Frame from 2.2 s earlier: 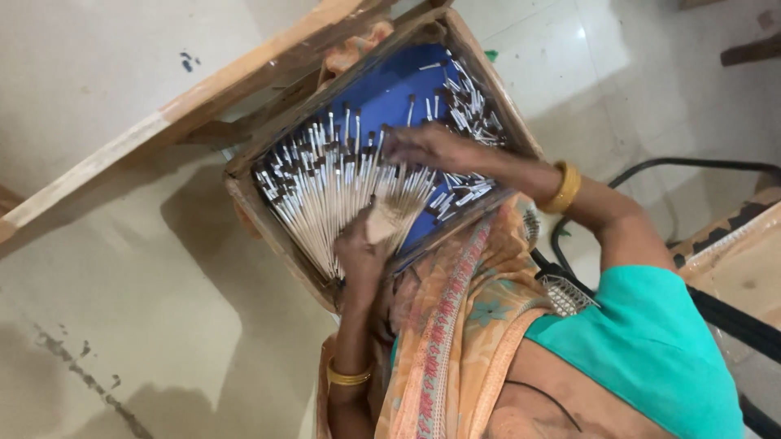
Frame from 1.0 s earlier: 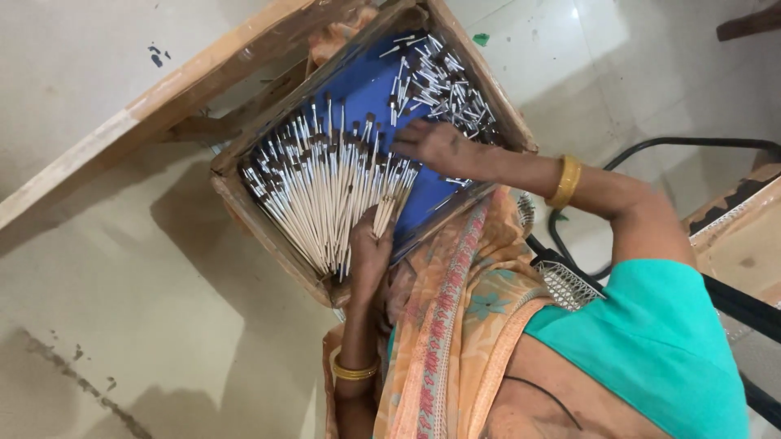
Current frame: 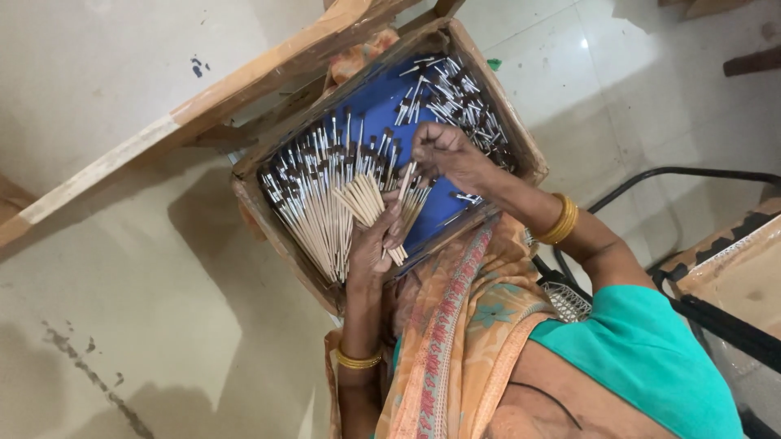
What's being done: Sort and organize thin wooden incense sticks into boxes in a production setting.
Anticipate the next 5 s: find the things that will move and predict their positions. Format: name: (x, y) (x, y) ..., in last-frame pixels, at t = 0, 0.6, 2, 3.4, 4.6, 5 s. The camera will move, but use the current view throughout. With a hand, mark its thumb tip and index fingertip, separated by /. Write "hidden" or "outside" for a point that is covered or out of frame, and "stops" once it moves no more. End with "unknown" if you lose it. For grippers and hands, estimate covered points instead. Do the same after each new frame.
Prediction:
bundle of bare wooden sticks: (370, 210) (392, 219) (358, 210) (378, 219) (383, 222) (346, 219)
left hand: (395, 209)/(401, 194) (391, 226)/(387, 208) (378, 207)/(388, 191) (388, 218)/(385, 205) (376, 228)/(373, 214) (364, 219)/(366, 204)
right hand: (419, 150)/(419, 154) (411, 145)/(405, 139) (400, 140)/(397, 142) (396, 162)/(396, 166) (397, 127)/(400, 122) (398, 106)/(393, 94)

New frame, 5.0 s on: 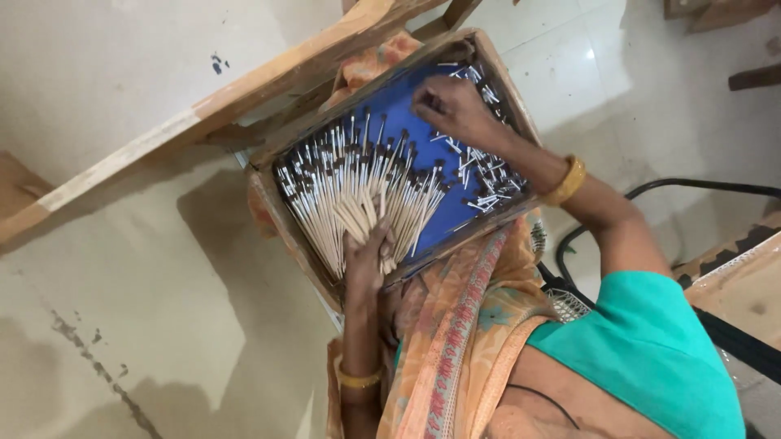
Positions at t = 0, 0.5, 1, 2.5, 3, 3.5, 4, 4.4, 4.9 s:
bundle of bare wooden sticks: (362, 217) (375, 218) (374, 216) (378, 214) (394, 243) (330, 240) (365, 224) (400, 227) (364, 219)
left hand: (381, 218)/(383, 203) (395, 219)/(402, 208) (397, 217)/(405, 203) (400, 218)/(404, 207) (383, 247)/(385, 231) (353, 233)/(346, 216) (387, 225)/(394, 211) (398, 233)/(399, 218) (380, 225)/(381, 214)
right hand: (421, 108)/(416, 96) (418, 160)/(417, 163) (422, 164)/(423, 167) (422, 167)/(419, 168) (435, 133)/(426, 113) (418, 121)/(416, 119) (413, 163)/(413, 166) (426, 161)/(424, 155) (423, 117)/(421, 109)

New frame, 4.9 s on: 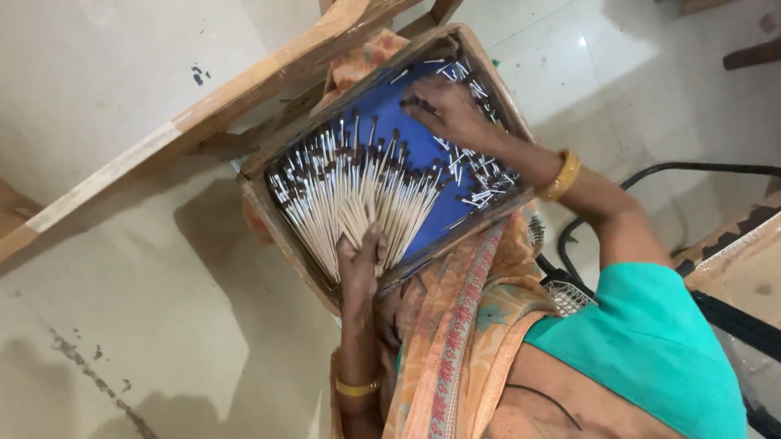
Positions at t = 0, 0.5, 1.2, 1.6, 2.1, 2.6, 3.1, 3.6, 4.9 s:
bundle of bare wooden sticks: (358, 222) (374, 217) (366, 232) (369, 212) (381, 224) (360, 215) (364, 221) (394, 219) (373, 206)
left hand: (374, 227)/(374, 216) (394, 225)/(399, 214) (378, 239)/(381, 227) (391, 215)/(394, 199) (383, 238)/(373, 215) (383, 221)/(383, 203) (390, 225)/(395, 213) (373, 213)/(378, 189) (400, 212)/(403, 199)
right hand: (411, 116)/(408, 108) (415, 162)/(415, 163) (424, 103)/(412, 86) (410, 141)/(409, 144) (411, 127)/(414, 128) (400, 138)/(399, 141) (409, 165)/(410, 167) (439, 170)/(440, 149) (415, 155)/(414, 160)

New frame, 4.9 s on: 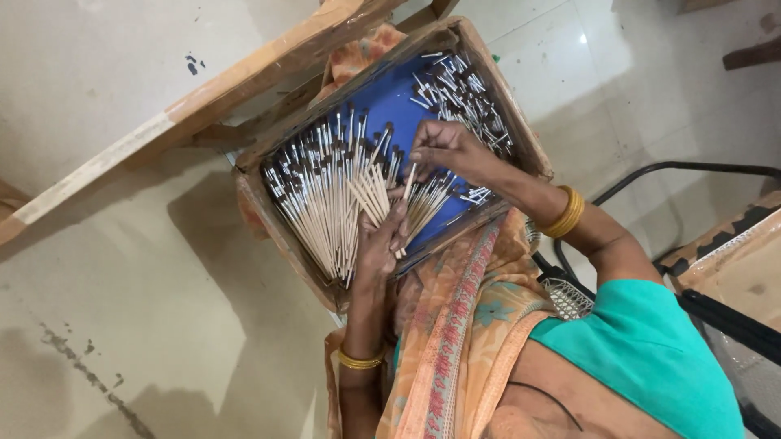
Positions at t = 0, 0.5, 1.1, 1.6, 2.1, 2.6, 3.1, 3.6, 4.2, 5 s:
bundle of bare wooden sticks: (373, 201) (370, 214) (381, 195) (398, 203) (368, 204) (375, 209) (380, 226) (380, 223) (372, 207) (370, 213)
left hand: (401, 207)/(403, 193) (385, 225)/(388, 213) (404, 199)/(413, 182) (397, 211)/(392, 190) (390, 210)/(389, 194) (399, 214)/(405, 201) (366, 220)/(376, 197) (384, 232)/(379, 213) (394, 207)/(405, 194) (382, 222)/(387, 213)
right hand: (416, 149)/(415, 154) (425, 101)/(423, 91) (428, 135)/(426, 135) (412, 143)/(412, 136) (408, 129)/(407, 132) (419, 154)/(420, 156) (427, 150)/(415, 145) (414, 73)/(405, 62) (414, 145)/(412, 149) (428, 86)/(423, 71)

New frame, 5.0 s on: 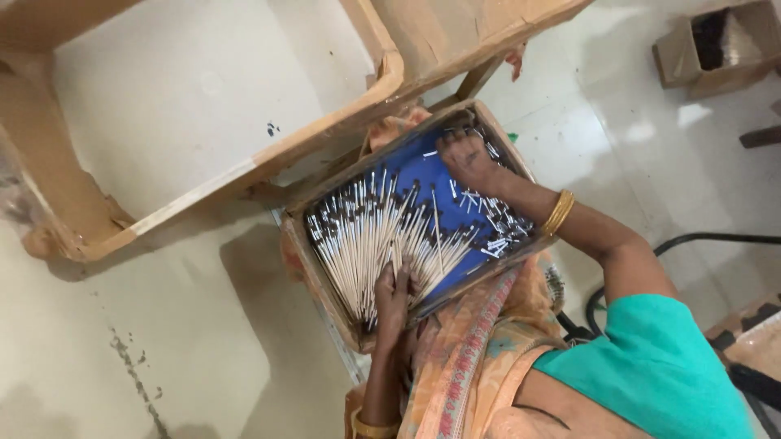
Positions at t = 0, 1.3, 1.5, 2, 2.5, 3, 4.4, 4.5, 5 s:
bundle of bare wooden sticks: (397, 259) (407, 249) (390, 264) (402, 246) (403, 258) (387, 266) (403, 247) (403, 253) (415, 261)
left hand: (407, 267)/(411, 260) (420, 251)/(422, 238) (401, 266)/(402, 253) (410, 249)/(411, 233) (412, 261)/(421, 253) (395, 273)/(397, 264) (418, 257)/(423, 242) (418, 259)/(423, 244) (414, 263)/(413, 247)
right hand: (450, 156)/(446, 144) (432, 199)/(429, 205) (425, 170)/(423, 161) (427, 196)/(426, 192) (429, 216)/(429, 217) (455, 199)/(441, 187) (444, 204)/(444, 204) stops

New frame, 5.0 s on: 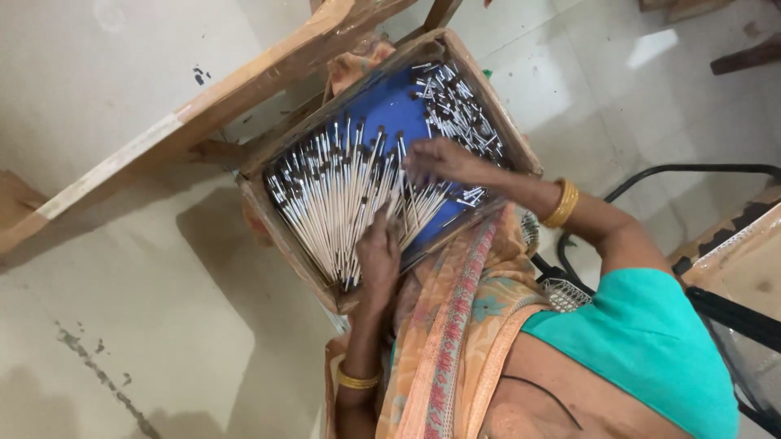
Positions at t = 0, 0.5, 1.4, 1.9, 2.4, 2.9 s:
bundle of bare wooden sticks: (390, 217) (364, 219) hidden hidden hidden hidden
bunch of dark-tipped wooden brush sticks: (339, 202) (339, 202) (339, 202) (347, 197) (368, 198) (376, 206)
left hand: (389, 219)/(388, 203) (372, 229)/(367, 213) (336, 240)/(320, 226) (345, 204)/(276, 208) (381, 202)/(345, 177) (387, 224)/(378, 196)
right hand: (414, 154)/(411, 152) (437, 98)/(428, 87) (365, 163)/(356, 144) (434, 193)/(437, 202) (371, 196)/(406, 185) (380, 211)/(370, 214)

